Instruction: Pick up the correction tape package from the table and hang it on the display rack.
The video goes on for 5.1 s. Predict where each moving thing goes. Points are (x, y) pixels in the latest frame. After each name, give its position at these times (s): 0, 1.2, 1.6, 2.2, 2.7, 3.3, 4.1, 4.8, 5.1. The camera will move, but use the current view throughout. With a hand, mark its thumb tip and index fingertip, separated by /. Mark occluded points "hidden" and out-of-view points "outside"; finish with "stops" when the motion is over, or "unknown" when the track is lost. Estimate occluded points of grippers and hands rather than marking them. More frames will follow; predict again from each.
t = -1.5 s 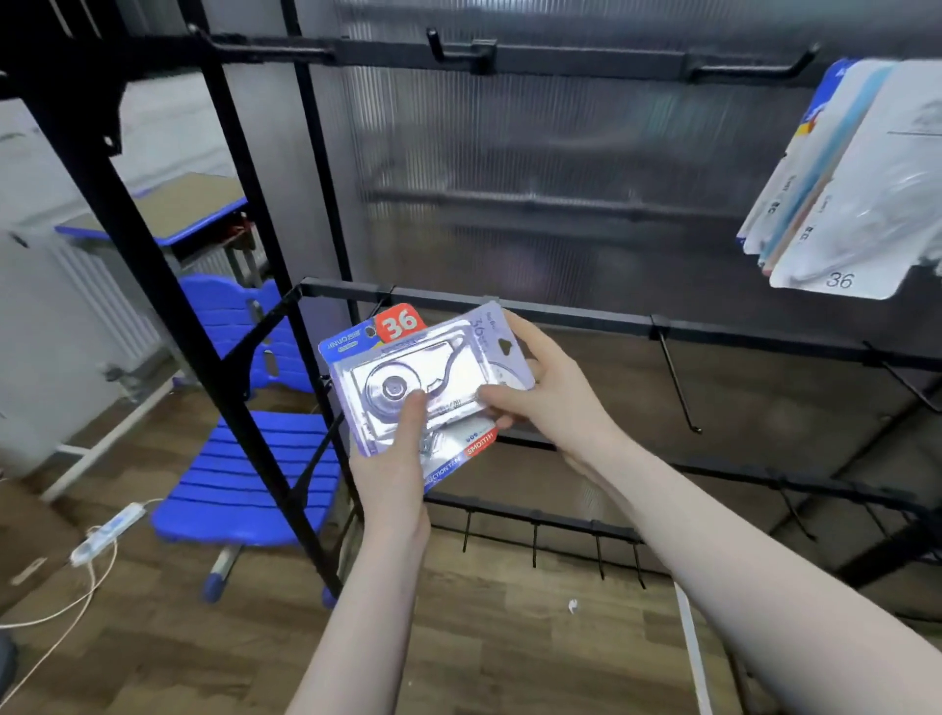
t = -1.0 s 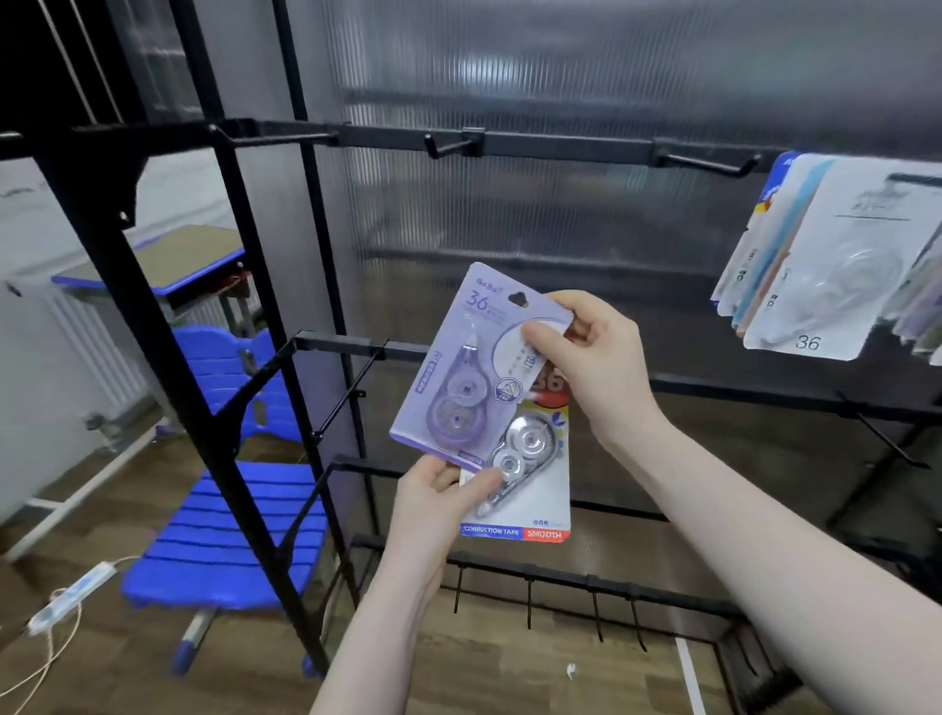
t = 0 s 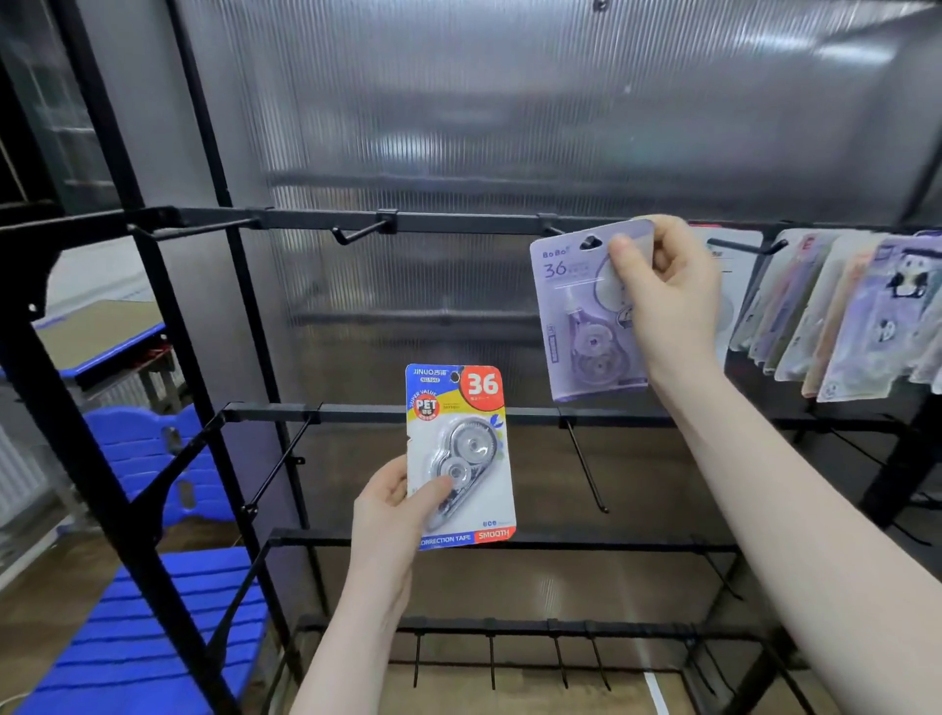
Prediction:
purple correction tape package: (593, 313) (567, 260) hidden hidden hidden hidden hidden hidden hidden
blue, red and white correction tape package: (459, 457) (554, 366) (583, 310) (554, 295) (573, 301) hidden hidden hidden hidden
left hand: (449, 477)/(442, 460) (503, 432)/(490, 414) (460, 434)/(456, 419) (449, 435)/(435, 408) (467, 514)/(430, 475) unknown
right hand: (615, 235)/(617, 242) (572, 294)/(586, 292) (605, 225)/(607, 230) (583, 240)/(588, 230) (587, 397)/(597, 346) outside unknown

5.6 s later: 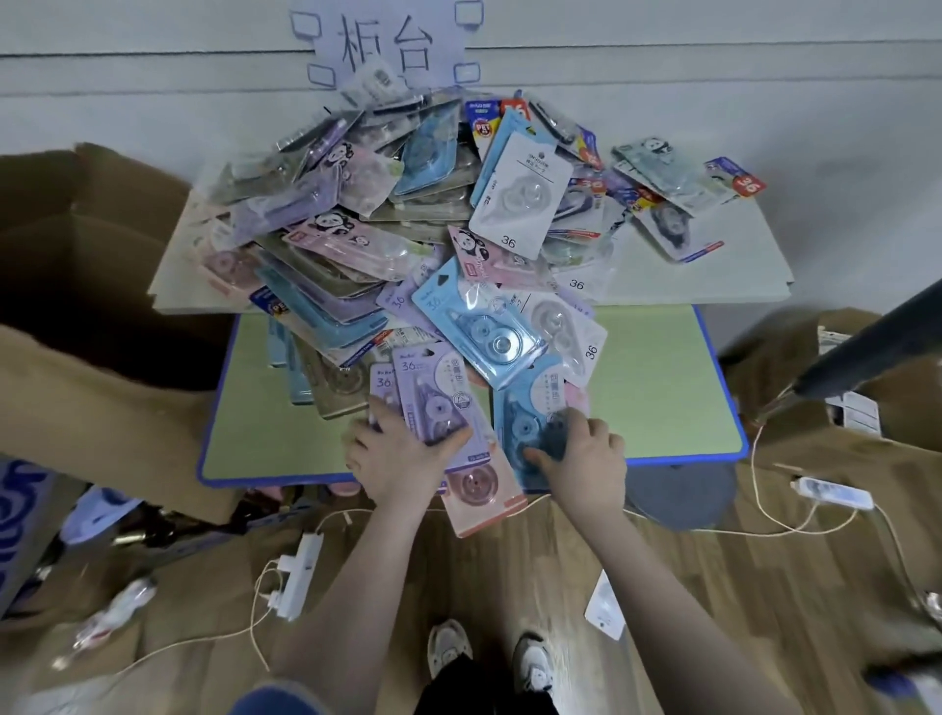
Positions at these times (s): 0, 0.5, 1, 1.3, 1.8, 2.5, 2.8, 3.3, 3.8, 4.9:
blue correction tape package: (531, 419) (535, 419) (540, 420) (545, 419) (576, 404) (639, 413) (724, 522) outside hidden hidden
purple correction tape package: (440, 402) (435, 402) (429, 396) (422, 400) (381, 414) (443, 384) (482, 440) outside hidden hidden
purple correction tape package: (386, 392) (384, 405) (416, 462) (414, 469) (388, 491) (441, 492) (464, 557) outside hidden hidden
pink correction tape package: hidden hidden (379, 371) (366, 389) (325, 419) (366, 379) (400, 412) outside hidden hidden
left hand: (465, 425)/(362, 398) (458, 425)/(368, 432) (460, 416)/(371, 414) (444, 432)/(414, 427) (410, 427)/(371, 440) (473, 437)/(408, 408) (505, 506)/(443, 451) outside unknown
right hand: (528, 447)/(566, 415) (527, 450)/(568, 420) (529, 448)/(570, 422) (532, 440)/(569, 421) (583, 409)/(599, 393) (666, 427)/(675, 448) (753, 555)/(750, 567) unknown

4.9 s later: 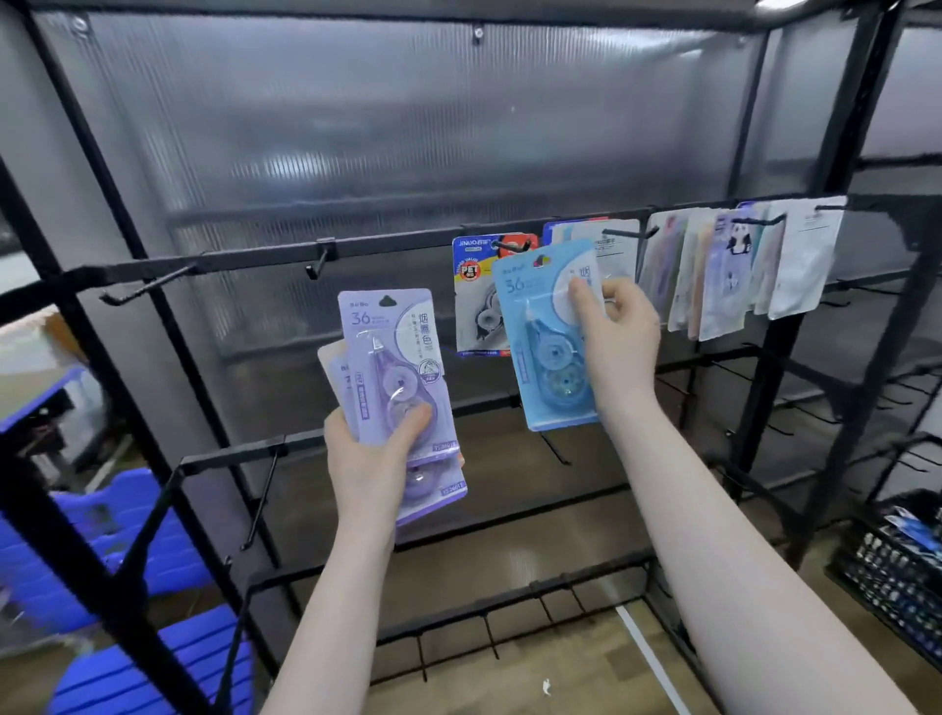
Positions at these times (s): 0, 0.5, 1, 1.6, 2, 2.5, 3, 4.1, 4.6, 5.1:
blue correction tape package: (555, 336) (540, 324) (501, 297) (494, 287) stops
purple correction tape package: (397, 374) (395, 351) (397, 349) (478, 365) (534, 349) (654, 295) (619, 294) (607, 289) stops
purple correction tape package: (412, 469) (421, 441) (423, 446) (492, 466) (512, 444) (514, 420) (531, 426) (443, 494) (266, 515) (217, 494)
pink correction tape package: (331, 361) (377, 324) (392, 319) (501, 334) (543, 339) (585, 318) (630, 319) (509, 438) (178, 538) (156, 415)
left hand: (424, 410)/(385, 397) (430, 381)/(383, 375) (434, 382)/(380, 375) (518, 399)/(464, 386) (545, 410)/(493, 396) (538, 401)/(493, 386) (549, 407)/(509, 392) (466, 473)/(425, 448) (276, 487)/(258, 491) (215, 459)/(211, 467)
right hand: (578, 277)/(585, 309) (552, 265)/(564, 286) (521, 253)/(528, 271) (504, 312)/(515, 318) (568, 301)/(574, 308) (680, 235)/(674, 253) (646, 237)/(643, 248) (468, 366)/(462, 380) (363, 308)/(358, 314) (338, 259)/(331, 267)

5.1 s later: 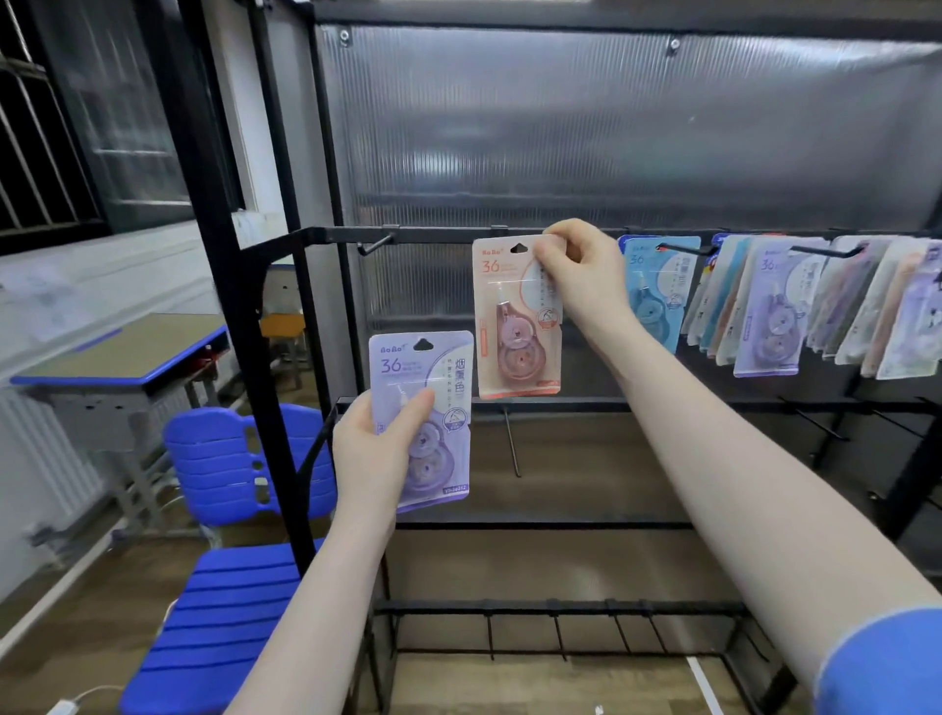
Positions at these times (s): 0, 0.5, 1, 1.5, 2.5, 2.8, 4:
purple correction tape package: (421, 419) (420, 372) (412, 366) (459, 332) (511, 333) (505, 309) (503, 297)
pink correction tape package: (518, 317) (533, 301) (531, 294) (539, 251) stops
left hand: (422, 390)/(420, 395) (424, 353)/(417, 337) (410, 328)/(411, 329) (448, 272)/(456, 278) (498, 280)/(504, 287) (492, 250)/(500, 264) (406, 456)/(363, 431)
right hand: (540, 240)/(534, 245) (530, 236)/(526, 238) (527, 235)/(521, 238) (538, 269)/(545, 243) (575, 396)/(574, 371) (578, 395)/(577, 370) (481, 461)/(484, 421)

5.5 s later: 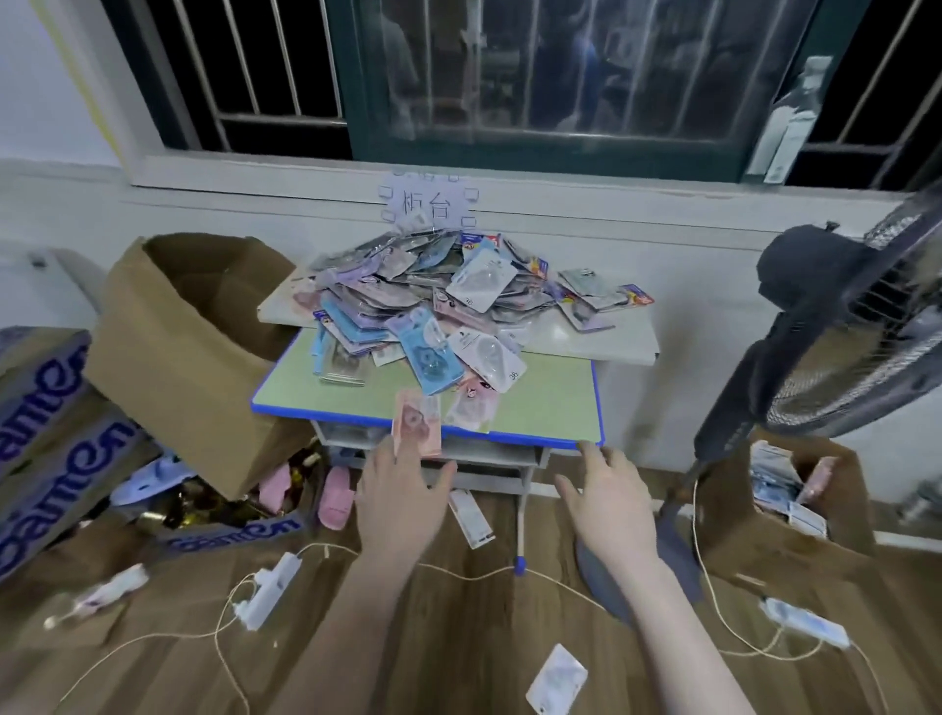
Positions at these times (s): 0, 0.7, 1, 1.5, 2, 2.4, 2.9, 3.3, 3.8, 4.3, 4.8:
pink correction tape package: (417, 422) (417, 422) (417, 425) (391, 412) (422, 349) (432, 338) (429, 351) (411, 360) (430, 366) (451, 359) (453, 360)
blue correction tape package: (425, 349) (425, 349) (425, 349) (425, 349) (452, 349) hidden hidden hidden (415, 344) (423, 334) (427, 336)
left hand: (447, 459)/(406, 428) (434, 415)/(389, 386) (434, 417)/(387, 384) (389, 389)/(387, 393) (408, 331)/(406, 332) (423, 320)/(420, 318) (420, 320)/(426, 327) (406, 329)/(412, 333) (421, 343)/(424, 342) (440, 337)/(410, 327) (450, 327)/(432, 335)
right hand: (560, 470)/(579, 439) (478, 398)/(496, 389) (473, 380)/(503, 366) (485, 365)/(503, 350) (485, 363)/(505, 351) (490, 364)/(507, 351) (465, 366)/(488, 351) (456, 372)/(487, 354) (484, 357)/(509, 343) (482, 368)/(507, 359) (486, 363)/(509, 353)

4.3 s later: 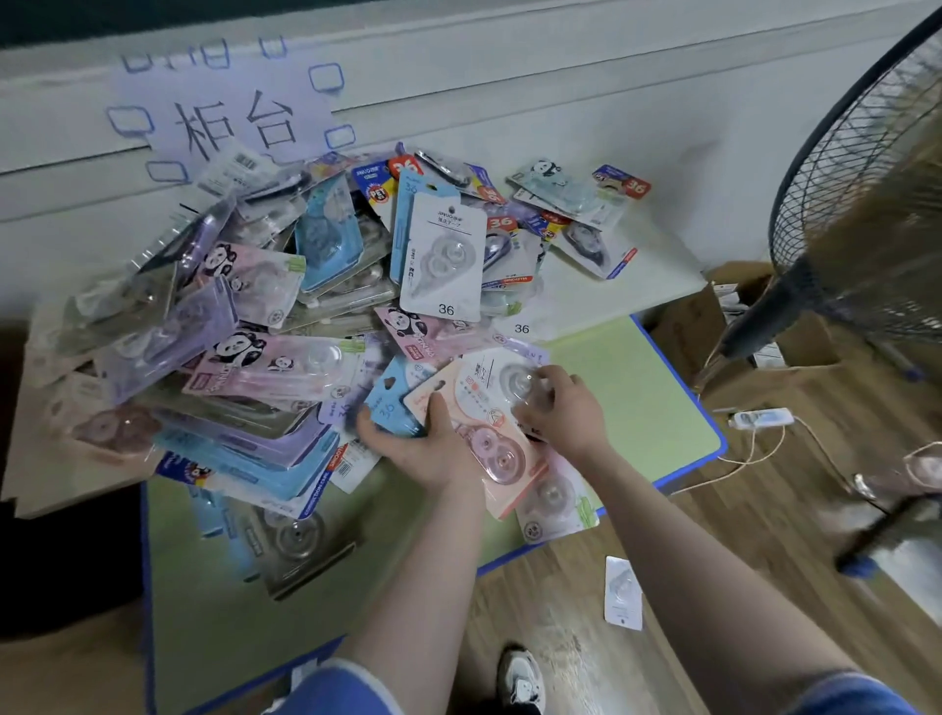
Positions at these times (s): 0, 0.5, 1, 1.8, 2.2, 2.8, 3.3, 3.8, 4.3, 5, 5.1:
pink correction tape package: (483, 435) (487, 437) (493, 445) (496, 487) (483, 497) (491, 487) (446, 514) outside hidden hidden hidden
blue correction tape package: (395, 398) (405, 399) (419, 396) (414, 433) (410, 443) (426, 423) (373, 449) (797, 637) hidden hidden hidden
white correction tape package: (515, 385) (519, 391) (534, 396) (539, 402) (553, 401) (561, 402) (604, 427) outside hidden hidden hidden
left hand: (439, 402)/(371, 404) (449, 380)/(417, 399) (456, 395)/(423, 412) (452, 439)/(415, 432) (451, 450)/(423, 448) (456, 426)/(440, 434) (399, 457)/(376, 451) (859, 702)/(784, 642) unknown
right hand: (516, 409)/(536, 373) (516, 398)/(530, 360) (528, 409)/(546, 365) (540, 405)/(565, 382) (555, 400)/(580, 382) (567, 401)/(590, 382) (613, 431)/(643, 421) outside unknown

